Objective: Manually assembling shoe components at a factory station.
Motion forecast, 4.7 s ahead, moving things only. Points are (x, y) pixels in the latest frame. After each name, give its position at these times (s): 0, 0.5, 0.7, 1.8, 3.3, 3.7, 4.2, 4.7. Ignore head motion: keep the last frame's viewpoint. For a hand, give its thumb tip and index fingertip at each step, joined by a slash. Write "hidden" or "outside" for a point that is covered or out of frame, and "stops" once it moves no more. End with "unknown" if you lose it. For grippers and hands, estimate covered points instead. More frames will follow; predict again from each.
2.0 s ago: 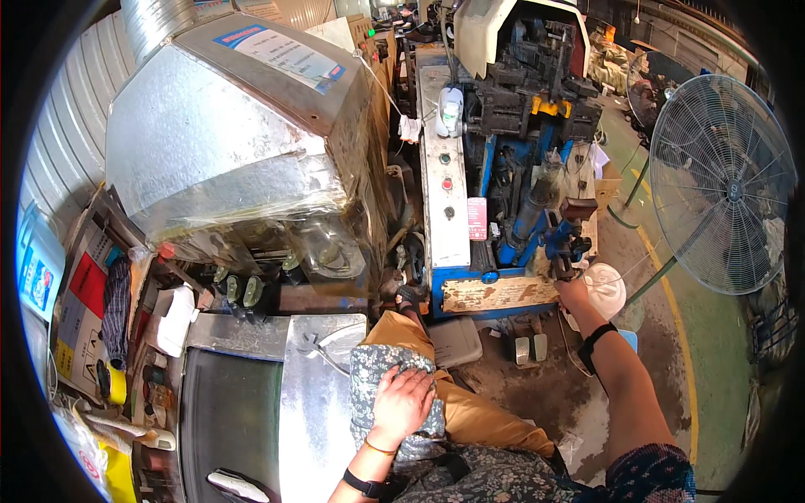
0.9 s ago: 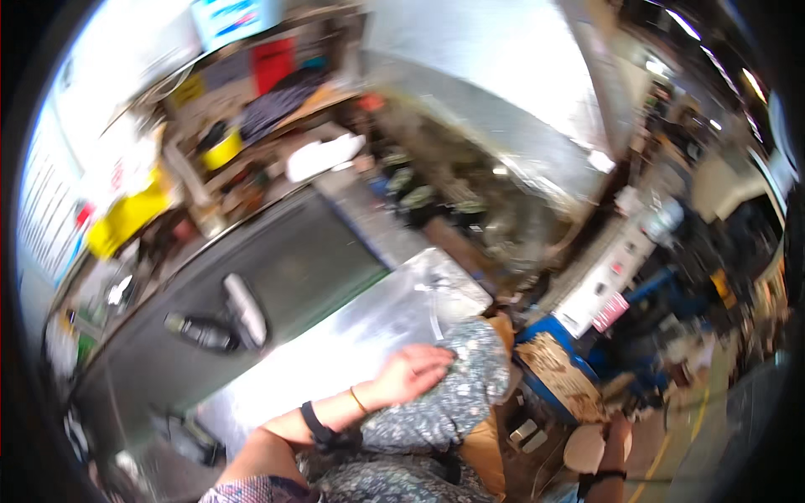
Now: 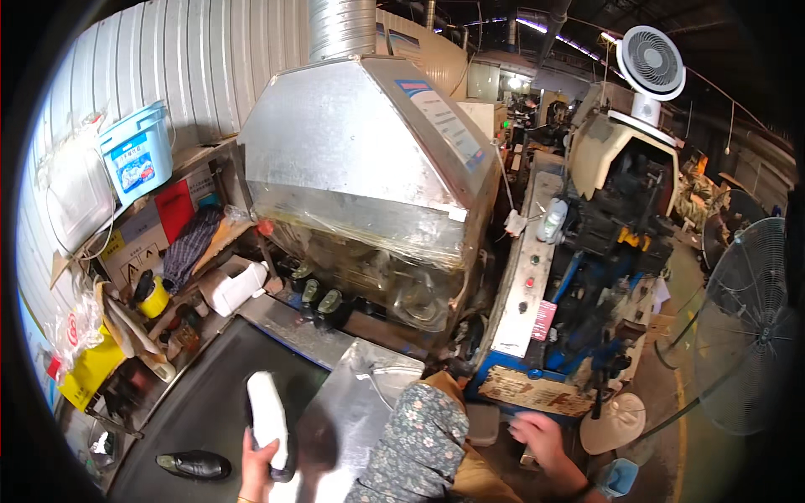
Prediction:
black shoe with white insole on a green last: (268, 421) (447, 469) (444, 474) (431, 459) (428, 460) stops
left hand: (276, 445)/(260, 423) (451, 453)/(422, 408) (441, 464)/(414, 421) (427, 437)/(420, 414) (413, 409)/(423, 405) (418, 413)/(428, 406) (411, 409)/(421, 402) (409, 423)/(412, 405)
right hand: (522, 423)/(518, 416) (439, 437)/(438, 411) (427, 454)/(420, 427) (445, 444)/(442, 437) (438, 421)/(433, 406) (430, 406)/(413, 406) (422, 411)/(409, 401) (421, 423)/(412, 401)

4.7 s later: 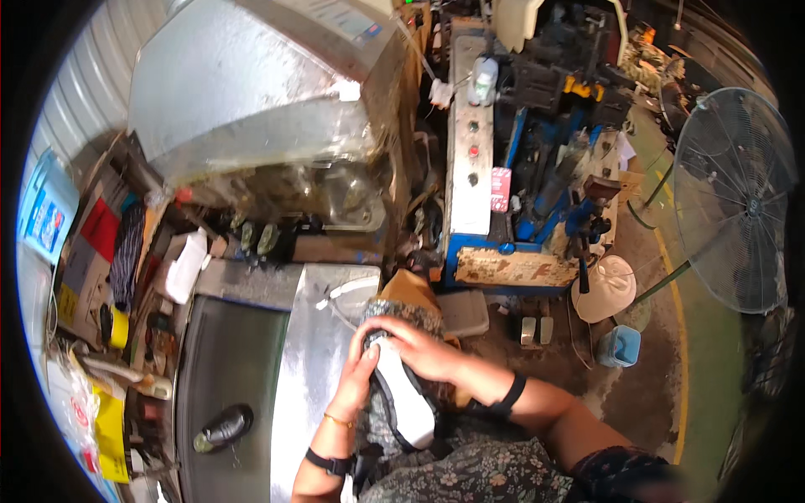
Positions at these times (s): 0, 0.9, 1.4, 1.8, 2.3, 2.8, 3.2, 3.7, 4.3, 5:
black shoe with white insole on a green last: (402, 394) (347, 442) (284, 248) stops
black shoe with white insole on a green last: (224, 429) (224, 429) (224, 429) (224, 429) (227, 406) (227, 400) (237, 414) (404, 404) (410, 394) (405, 377)
left hand: (376, 352)/(374, 328) (278, 436)/(298, 431) (278, 264)/(273, 250) (257, 326)/(245, 304) (203, 417)/(215, 408) (206, 393)/(216, 405) (223, 423)/(219, 411) (326, 363)/(349, 335) (374, 359)/(350, 327) (387, 346)/(373, 313)
right hand: (388, 349)/(370, 325) (360, 370)/(351, 363) (381, 343)/(376, 339) (385, 345)/(376, 337) (375, 355)/(367, 349) (378, 364)/(368, 355) (374, 358)/(366, 353) (366, 363)/(359, 339) (373, 351)/(363, 323) (422, 365)/(418, 345)

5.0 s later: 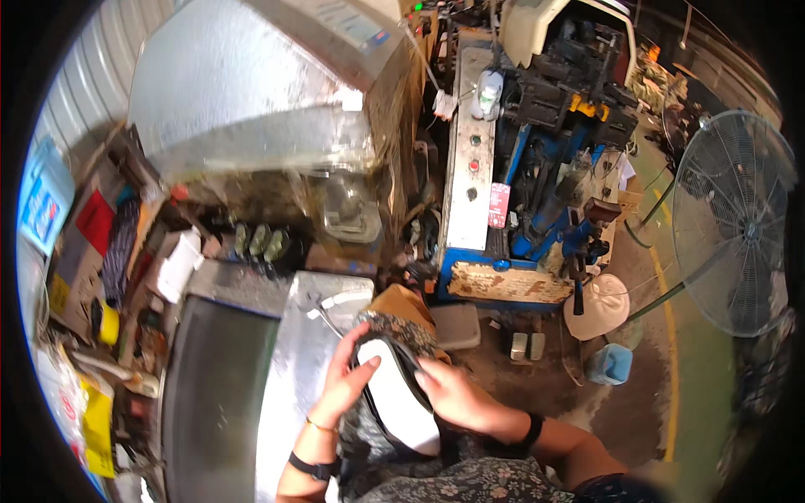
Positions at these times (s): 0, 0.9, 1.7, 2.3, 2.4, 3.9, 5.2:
black shoe with white insole on a green last: (398, 394) (379, 403) (375, 417) (392, 420) (388, 414) (390, 411) (314, 247)
left hand: (381, 362)/(368, 327) (341, 369)/(355, 356) (354, 421)/(360, 398) (359, 354)/(371, 344) (359, 351)/(374, 342) (395, 379)/(381, 339) (318, 272)/(318, 254)
right hand: (414, 381)/(411, 361) (392, 392)/(401, 356) (382, 415)/(388, 376) (369, 344)/(351, 341) (368, 345)/(351, 343) (387, 373)/(374, 337) (389, 346)/(382, 343)

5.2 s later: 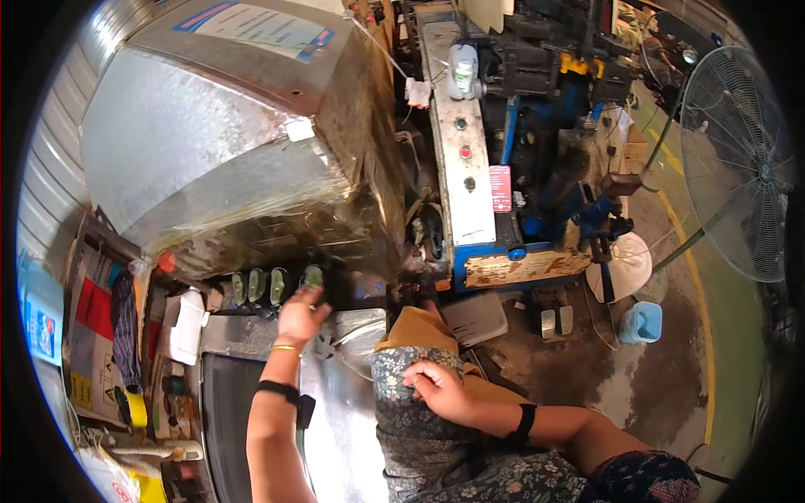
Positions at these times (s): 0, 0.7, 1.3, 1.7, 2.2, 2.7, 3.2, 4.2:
black shoe with white insole on a green last: hidden hidden hidden hidden outside outside (418, 441) (441, 427)
left hand: (324, 309)/(319, 289) (365, 422)/(366, 415) (319, 495)/(301, 491) outside outside outside (405, 434)/(340, 405) (418, 410)/(391, 376)
right hand: (413, 378)/(405, 376) (402, 412)/(396, 413) (408, 434)/(399, 435) (408, 431)/(399, 433) (398, 439)/(388, 439) (363, 455)/(355, 436) (394, 427)/(387, 407) (452, 405)/(449, 399)

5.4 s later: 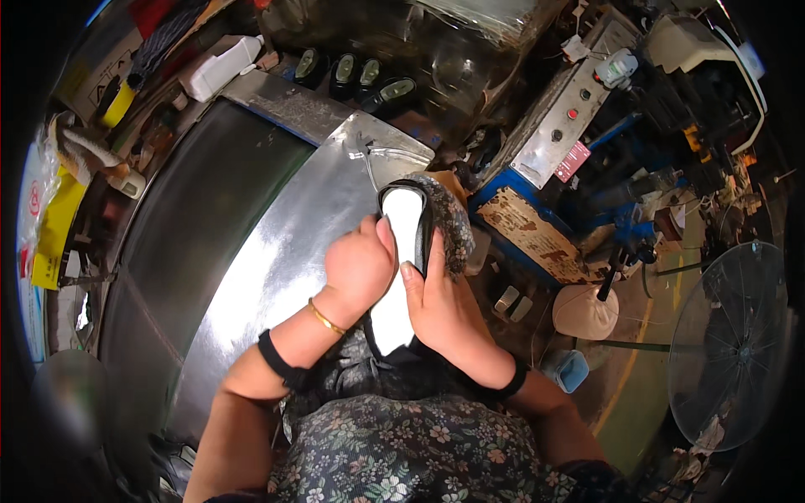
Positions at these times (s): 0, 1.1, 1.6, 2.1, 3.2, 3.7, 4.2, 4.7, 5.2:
black shoe with white insole on a green last: (400, 267) (417, 292) (417, 294) (414, 294) (484, 278) (426, 111) (429, 99) stops
left hand: (385, 222)/(373, 224) (411, 213)/(422, 204) (410, 213)/(419, 202) (400, 220)/(407, 197) (358, 228)/(361, 216) (322, 92)/(297, 73) (309, 108)/(311, 99) (178, 259)/(173, 245) (160, 291)/(156, 279)
right hand: (408, 267)/(438, 232) (417, 211)/(405, 204) (426, 221)/(410, 202) (423, 222)/(417, 194) (560, 284)/(545, 271) (407, 125)/(433, 105) (404, 137)/(409, 123) (388, 269)/(384, 263) (391, 275)/(383, 260)

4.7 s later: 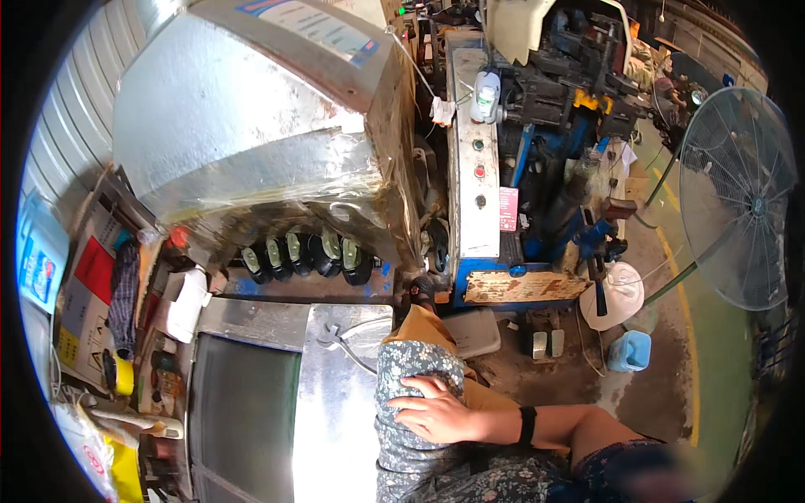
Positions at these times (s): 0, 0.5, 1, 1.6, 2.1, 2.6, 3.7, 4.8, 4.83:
black shoe with white insole on a green last: hidden hidden hidden hidden outside (443, 452) (445, 417) (408, 432) (408, 431)
left hand: (248, 479)/(237, 470) outside/(238, 498) outside outside outside (435, 437)/(391, 388) (429, 386)/(407, 357) (381, 407)/(377, 411) (382, 406)/(376, 413)
right hand: (408, 425)/(403, 421) (412, 428)/(400, 420) (413, 428)/(403, 421) (408, 425)/(400, 419) (408, 429)/(398, 419) (412, 436)/(394, 404) (460, 403)/(454, 392) (412, 427)/(425, 390) (412, 426)/(426, 390)

